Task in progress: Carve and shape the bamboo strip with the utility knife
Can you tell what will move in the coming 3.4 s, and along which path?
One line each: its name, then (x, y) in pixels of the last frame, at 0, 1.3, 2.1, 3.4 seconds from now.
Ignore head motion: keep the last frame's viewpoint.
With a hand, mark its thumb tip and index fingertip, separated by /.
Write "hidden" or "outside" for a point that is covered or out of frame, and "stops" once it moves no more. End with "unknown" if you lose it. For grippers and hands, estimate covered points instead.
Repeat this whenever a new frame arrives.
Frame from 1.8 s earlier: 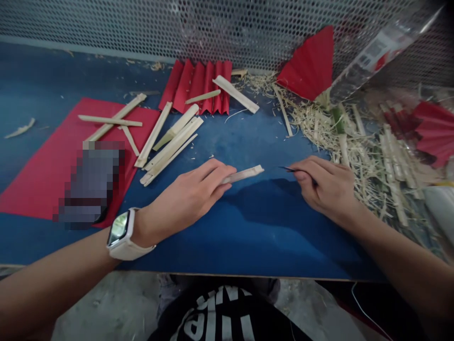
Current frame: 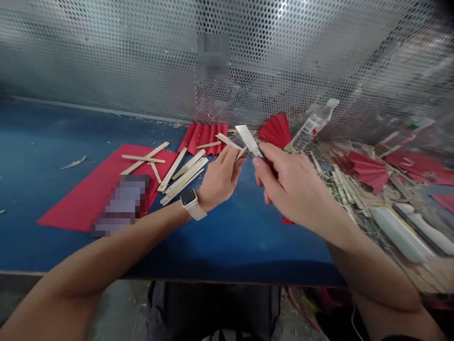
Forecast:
left hand: (243, 155)/(246, 157) (245, 165)/(240, 148) (248, 167)/(243, 151) (249, 168)/(244, 152)
right hand: (251, 159)/(246, 165) (253, 165)/(259, 173) (257, 164)/(258, 172) (256, 161)/(276, 183)

